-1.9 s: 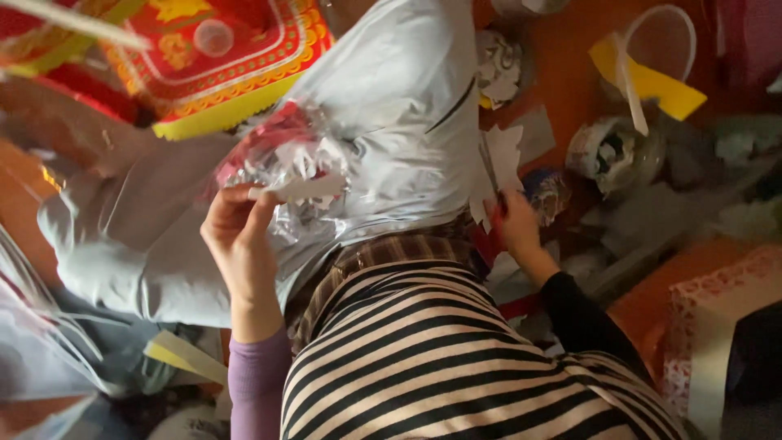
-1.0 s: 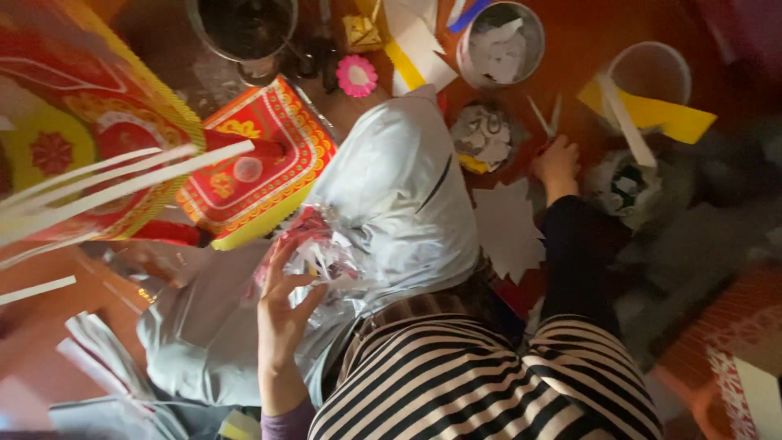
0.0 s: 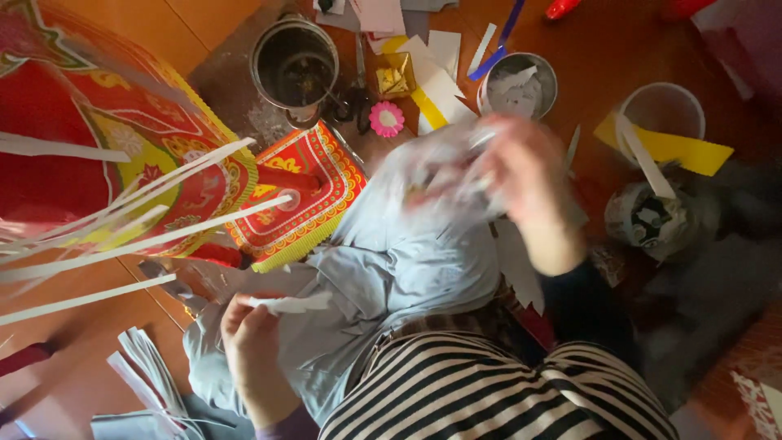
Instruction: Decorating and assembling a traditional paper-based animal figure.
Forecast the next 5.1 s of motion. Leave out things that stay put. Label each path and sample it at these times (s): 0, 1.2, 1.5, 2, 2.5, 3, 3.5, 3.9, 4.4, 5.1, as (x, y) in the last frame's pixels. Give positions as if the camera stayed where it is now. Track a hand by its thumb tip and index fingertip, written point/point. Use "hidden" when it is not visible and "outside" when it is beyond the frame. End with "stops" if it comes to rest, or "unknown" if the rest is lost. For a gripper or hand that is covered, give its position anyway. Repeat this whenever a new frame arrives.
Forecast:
clear plastic bag of cutouts: (442, 177) (581, 50) stops
white feathered paper cutout: (293, 303) (307, 286) (302, 285) (306, 286) (306, 274) (307, 281) (304, 279) (335, 247) (330, 265) (323, 289)
white folded paper cutout: hidden hidden hidden (228, 310) (246, 296) (267, 280) (292, 261) (334, 269) (484, 112) (482, 233)
left hand: (259, 308)/(256, 304) (279, 281)/(274, 279) (284, 279)/(283, 276) (291, 277)/(300, 263) (312, 278)/(299, 260) (310, 278)/(301, 271) (284, 265)/(299, 253) (328, 257)/(343, 236) (386, 304)/(394, 312) (323, 290)/(325, 288)
right hand: (502, 141)/(489, 126) (407, 433)/(403, 433) (312, 294)/(313, 271) (325, 268)/(329, 271) (325, 270)/(326, 270) (318, 266)/(318, 261) (337, 240)/(338, 245) (365, 250)/(360, 250) (502, 105)/(508, 103) (337, 291)/(345, 288)

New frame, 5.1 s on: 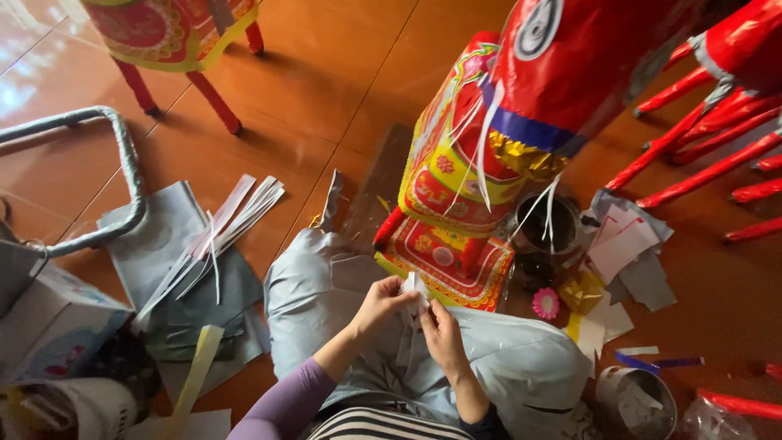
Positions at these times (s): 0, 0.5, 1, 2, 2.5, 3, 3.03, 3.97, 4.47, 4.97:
white feathered paper cutout: (414, 295) (419, 300) (473, 268) (579, 69) (577, 65) (583, 65) (584, 63) (559, 67) (560, 75) (550, 75)
left hand: (415, 295)/(414, 295) (418, 308)/(418, 298) (462, 279)/(462, 256) (577, 69)/outside (573, 68)/outside (562, 58)/outside (554, 57)/outside (474, 156)/(513, 91) (470, 165)/(505, 95) (481, 162)/(515, 92)
right hand: (422, 307)/(422, 312) (432, 299)/(436, 289) (480, 275)/(492, 266) (665, 35)/(671, 50) (673, 19)/(675, 41) outside/(694, 31) (691, 15)/(683, 43) (568, 154)/(561, 124) (655, 100)/(642, 48) (563, 95)/(584, 73)

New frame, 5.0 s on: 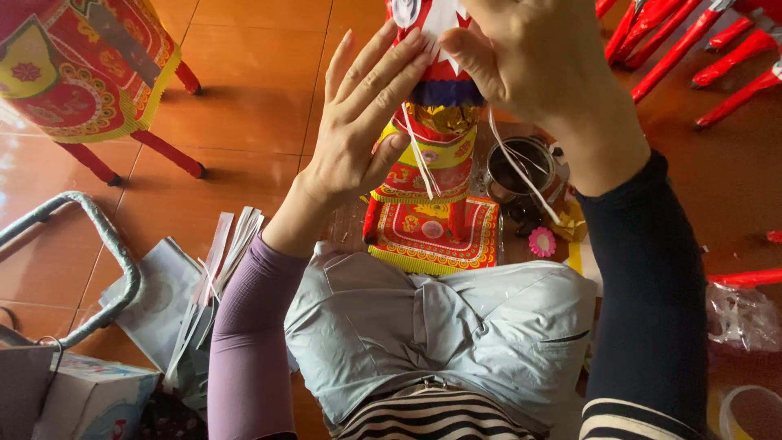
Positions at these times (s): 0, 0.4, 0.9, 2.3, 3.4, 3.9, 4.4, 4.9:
white feathered paper cutout: (442, 27) outside stops
left hand: (408, 128)/(422, 53) (402, 128)/(413, 56) (403, 124)/(415, 45) (489, 315)/(493, 311) (516, 353)/(544, 347) stops
right hand: (461, 43)/(481, 18) (550, 20)/(541, 26) (512, 126)/(498, 109) (612, 334)/(611, 349) (598, 339)/(598, 343) (618, 340)/(618, 342) (607, 343)/(612, 336) (590, 340)/(591, 344)

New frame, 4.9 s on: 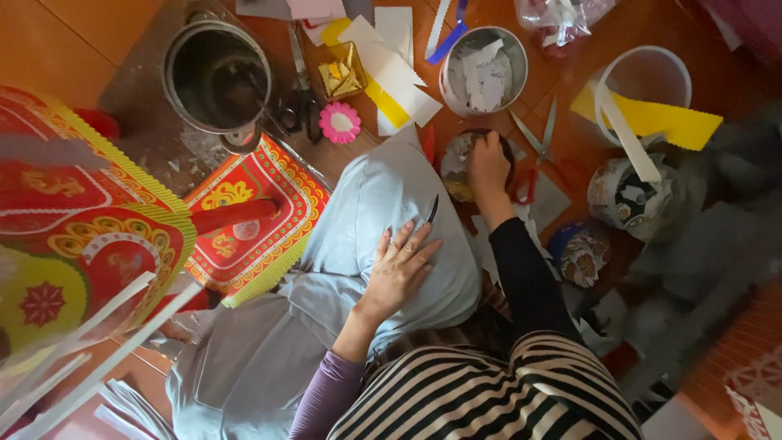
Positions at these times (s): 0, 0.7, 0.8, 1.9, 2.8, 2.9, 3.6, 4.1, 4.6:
small round paper cutout: hidden hidden hidden (310, 265) (187, 123) (176, 121) (188, 171) (197, 209) (199, 330)
left hand: (428, 266)/(437, 242) (431, 267)/(439, 242) (430, 268)/(439, 242) (318, 272)/(309, 260) (266, 289)/(264, 285) (270, 286)/(268, 283) (295, 279)/(293, 275) (234, 294)/(233, 289) (217, 328)/(212, 308)
right hand: (478, 146)/(482, 147) (475, 144)/(478, 146) (475, 145)/(477, 147) (313, 270)/(314, 266) (179, 124)/(179, 119) (165, 122)/(168, 117) (202, 122)/(204, 124) (210, 208)/(199, 204) (214, 345)/(188, 355)

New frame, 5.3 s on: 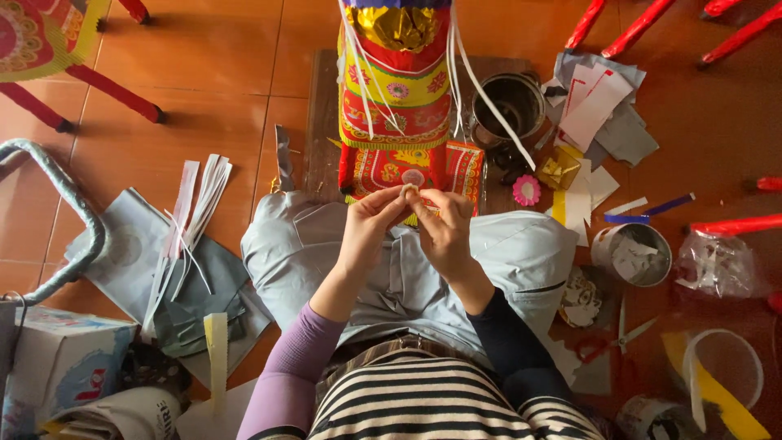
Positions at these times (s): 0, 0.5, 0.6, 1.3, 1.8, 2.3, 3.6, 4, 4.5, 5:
small round paper cutout: (408, 192) (329, 146) (318, 101) hidden hidden hidden hidden hidden hidden hidden
small round paper cutout: (413, 194) (458, 182) (485, 110) hidden hidden hidden hidden hidden hidden hidden
small round container of paper eyes: (579, 298) (579, 298) (579, 298) (579, 298) (579, 298) (579, 298) (579, 298) (579, 298) (579, 298) (619, 305)
left hand: (401, 198)/(410, 186) (323, 155)/(325, 138) (306, 111)/(303, 93) (363, 7)/outside (364, 17)/outside (390, 60)/outside (313, 193)/(314, 190) (327, 199)/(326, 196) (334, 199)/(334, 197) (334, 201)/(334, 200)
right hand: (423, 212)/(410, 191) (466, 177)/(459, 177) (507, 117)/(505, 118) (496, 26)/(500, 1) (502, 19)/(503, 9) (489, 11)/outside (612, 221)/(614, 219) (634, 289)/(630, 294) (603, 324)/(603, 329) (616, 302)/(624, 297)

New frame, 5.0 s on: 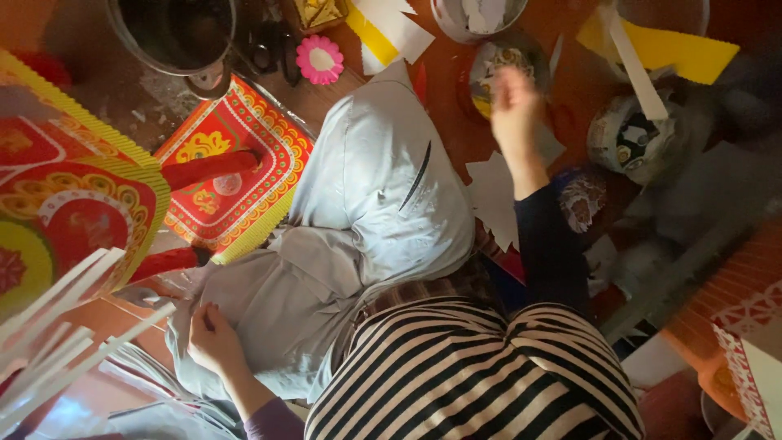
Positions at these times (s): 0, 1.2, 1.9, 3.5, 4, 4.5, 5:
left hand: (208, 308)/(207, 304) (203, 312)/(200, 307) outside outside outside outside outside
right hand: (498, 81)/(500, 67) (430, 102)/(435, 97) outside unknown

